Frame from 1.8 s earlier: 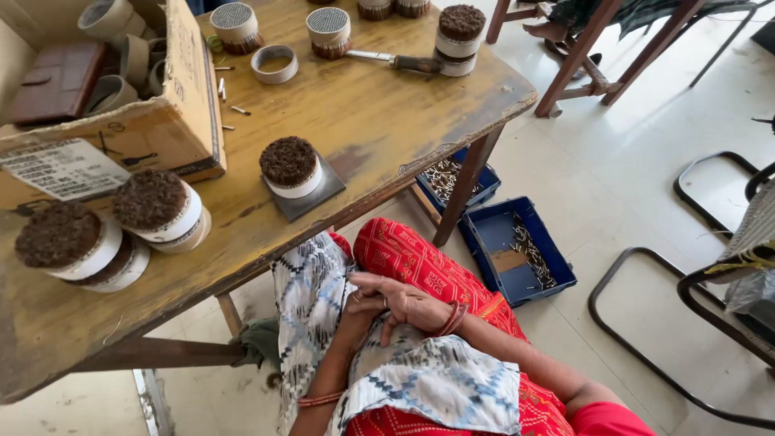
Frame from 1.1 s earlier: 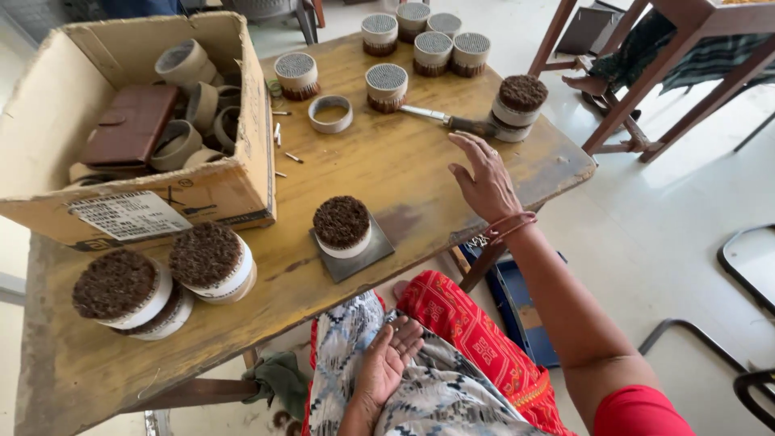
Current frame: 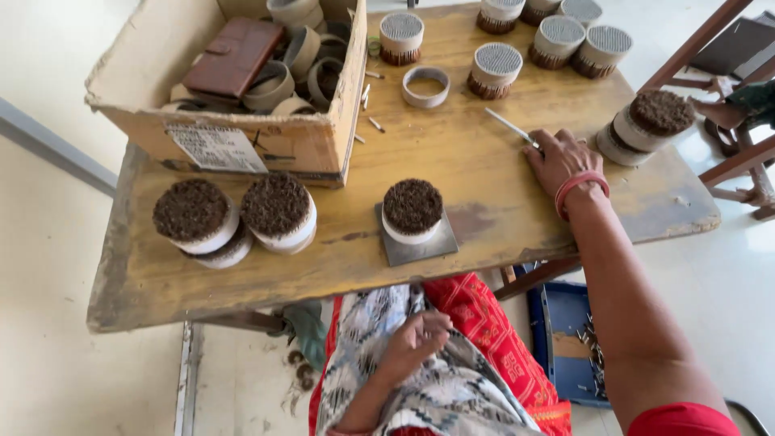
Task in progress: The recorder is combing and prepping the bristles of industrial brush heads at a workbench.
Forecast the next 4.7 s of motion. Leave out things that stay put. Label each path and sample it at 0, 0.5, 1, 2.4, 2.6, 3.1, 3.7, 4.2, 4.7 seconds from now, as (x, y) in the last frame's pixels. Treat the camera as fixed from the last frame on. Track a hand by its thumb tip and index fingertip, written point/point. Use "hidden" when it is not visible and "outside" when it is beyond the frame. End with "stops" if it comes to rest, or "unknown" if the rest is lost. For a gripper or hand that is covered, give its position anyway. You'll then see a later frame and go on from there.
metal comb with dark handle: (527, 138) (550, 167) (542, 177) (555, 177) (561, 178) (563, 179) (562, 174) stops
round brown-bristle brush head with white base: (413, 211) (424, 215) (426, 221) (418, 222) (414, 217) (418, 216) (424, 213) (420, 201) (430, 194)
left hand: (443, 338)/(444, 323) (452, 249)/(396, 178) (460, 254)/(424, 191) (449, 276)/(394, 203) (445, 271)/(404, 184) (455, 254)/(407, 186) (457, 253)/(395, 187) (453, 236)/(400, 189) (459, 226)/(416, 184)
right hand: (526, 151)/(533, 142) (552, 171)/(539, 174) (540, 183)/(532, 186) (547, 188)/(541, 186) (557, 191)/(553, 186) (557, 193)/(551, 189) (555, 184)/(548, 186) (553, 182)/(547, 180) (554, 177)/(546, 177)

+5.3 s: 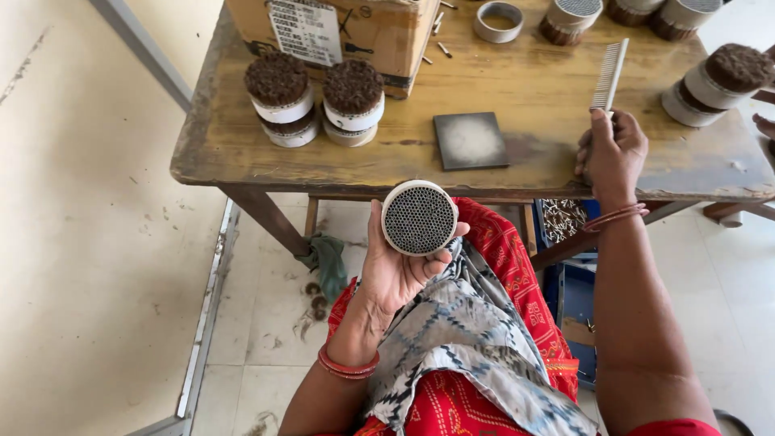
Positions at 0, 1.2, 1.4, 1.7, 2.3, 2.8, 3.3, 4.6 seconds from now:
metal comb with dark handle: (607, 103) (360, 252) (363, 253) (350, 264) (332, 276) (330, 281) (367, 230) (350, 255)
round brown-bristle brush head with white base: (419, 218) (302, 273) (307, 269) (306, 272) (313, 274) (308, 271) (322, 289) (320, 275)
left hand: (368, 202)/(447, 204) (270, 276)/(293, 245) (285, 280)/(291, 250) (315, 284)/(315, 261) (311, 287)/(312, 264) (311, 287)/(301, 262) (323, 313)/(318, 265) (310, 288)/(334, 269)
right hand: (598, 111)/(594, 113) (361, 275)/(357, 252) (365, 266)/(361, 242) (368, 275)/(351, 251) (353, 283)/(330, 261) (358, 281)/(329, 263) (368, 259)/(366, 262) (360, 263)/(351, 243)

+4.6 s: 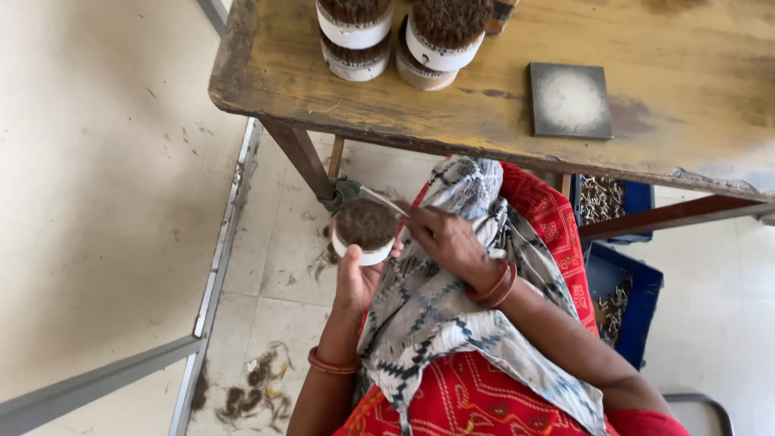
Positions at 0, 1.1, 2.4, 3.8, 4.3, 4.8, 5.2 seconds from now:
metal comb with dark handle: (401, 212) (409, 197) (407, 214) (391, 238) (419, 200) (391, 241) (388, 214)
round brown-bristle brush head with white base: (364, 230) (364, 239) (348, 227) (356, 226) (370, 239) (356, 233) (358, 234)
left hand: (356, 245)/(378, 224) (345, 251)/(380, 226) (362, 246)/(338, 211) (360, 244)/(346, 205) (360, 256)/(352, 214) (361, 252)/(352, 209) (362, 250)/(358, 212)
right hand: (410, 222)/(402, 198) (420, 205)/(415, 181) (421, 226)/(407, 200) (413, 236)/(389, 217) (421, 215)/(417, 194) (412, 239)/(388, 221) (401, 229)/(385, 203)

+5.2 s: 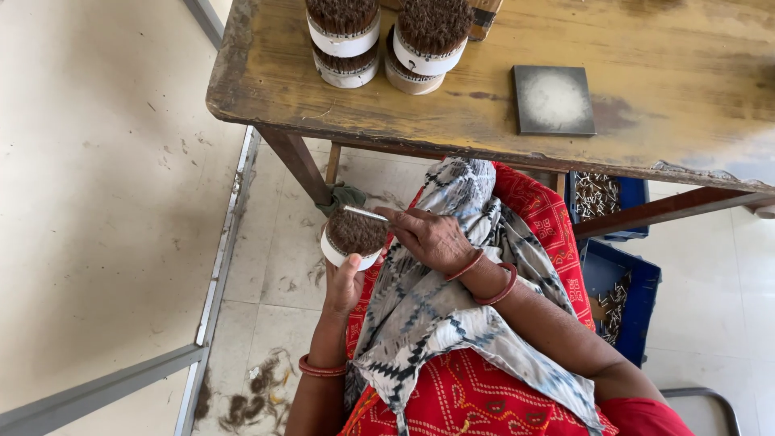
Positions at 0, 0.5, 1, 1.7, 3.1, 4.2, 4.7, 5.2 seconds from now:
metal comb with dark handle: (381, 218) (382, 250) (411, 199) (381, 229) (374, 211) (375, 223) (392, 250) (389, 223)
round brown-bristle brush head with white base: (354, 237) (344, 235) (349, 237) (356, 240) (357, 245) (354, 243) (349, 236) (369, 241)
left hand: (357, 253)/(353, 217) (352, 259)/(336, 214) (347, 251)/(352, 223) (362, 256)/(356, 222) (364, 264)/(362, 224) (354, 259)/(365, 234) (357, 261)/(358, 232) (373, 261)/(367, 224)
right hand: (394, 232)/(379, 207) (403, 243)/(378, 227) (409, 223)/(403, 202) (398, 234)/(376, 211) (396, 221)/(379, 196) (389, 234)/(373, 210) (410, 248)/(390, 226) (403, 231)/(387, 205)

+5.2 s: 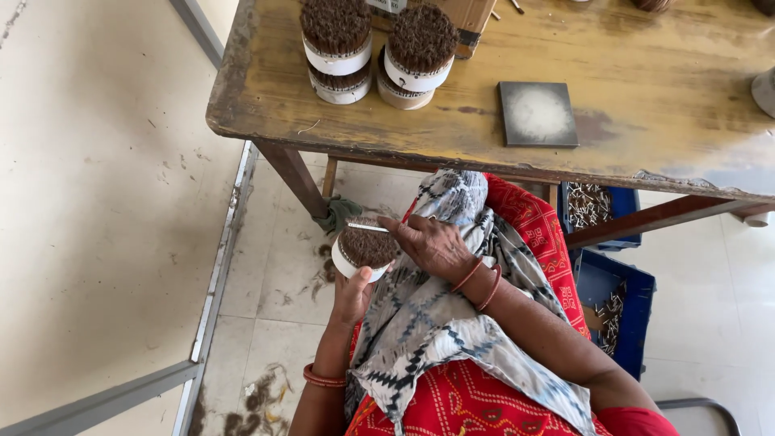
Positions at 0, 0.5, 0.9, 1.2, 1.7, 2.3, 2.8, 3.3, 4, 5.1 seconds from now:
metal comb with dark handle: (384, 230) (455, 229) (504, 227) (508, 228) (514, 227) (504, 228) (496, 229) (470, 226) (383, 241) (382, 227)
round brown-bristle brush head with white base: (364, 248) (490, 189) (519, 105) (534, 72) (546, 107) (664, 114) (669, 106) stops
round brown-bristle brush head with white base: (420, 48) (420, 48) (420, 48) (420, 48) (420, 48) (420, 48) (417, 48) (384, 234) (339, 241) (337, 244)
left hand: (368, 267)/(363, 232) (518, 235)/(483, 151) (553, 138)/(521, 68) (582, 100)/(532, 48) (579, 147)/(560, 74) (690, 139)/(695, 61) (462, 65)/(378, 25) (404, 261)/(373, 211) (350, 254)/(343, 228) (347, 259)/(335, 228)
right hand: (398, 238)/(382, 213) (479, 235)/(469, 228) (502, 240)/(492, 233) (507, 240)/(497, 231) (513, 237)/(501, 226) (505, 239)/(498, 235) (498, 238)/(481, 223) (474, 237)/(458, 227) (402, 250)/(380, 223) (392, 233)/(379, 208)

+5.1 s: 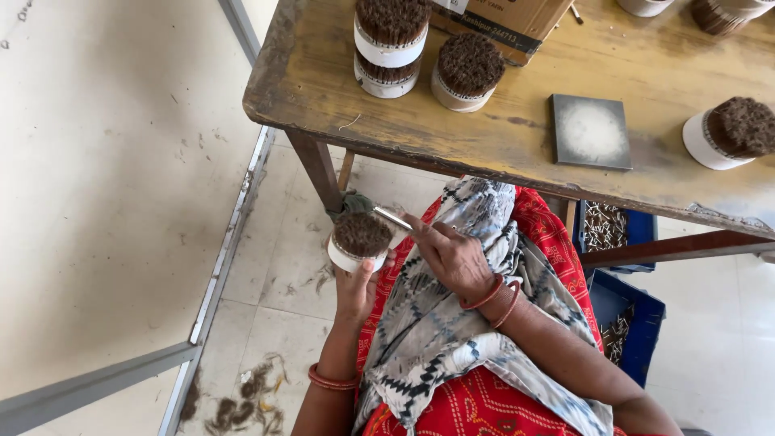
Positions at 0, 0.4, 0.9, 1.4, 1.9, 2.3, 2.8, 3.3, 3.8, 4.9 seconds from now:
metal comb with dark handle: (409, 228) (392, 250) (390, 228) (422, 228) (399, 242) (426, 229) (440, 234) (425, 254) (410, 260) (429, 235)
round brown-bristle brush head with white base: (360, 241) (362, 244) (367, 246) (360, 242) (370, 248) (376, 255) (395, 257) (394, 263) (363, 241) (370, 250)
left hand: (371, 258)/(358, 224) (368, 261)/(351, 224) (375, 263)/(354, 226) (373, 260)/(365, 232) (371, 267)/(384, 244) (373, 275)/(377, 234) (398, 288)/(378, 228) (396, 294)/(377, 232) (369, 267)/(350, 216) (367, 274)/(375, 234)
right hand: (419, 236)/(409, 208) (409, 256)/(391, 231) (403, 241)/(387, 214) (430, 242)/(420, 213) (412, 246)/(395, 222) (429, 238)/(427, 215) (421, 256)/(417, 238) (426, 274)/(415, 252) (426, 260)/(411, 234) (434, 248)/(431, 215)

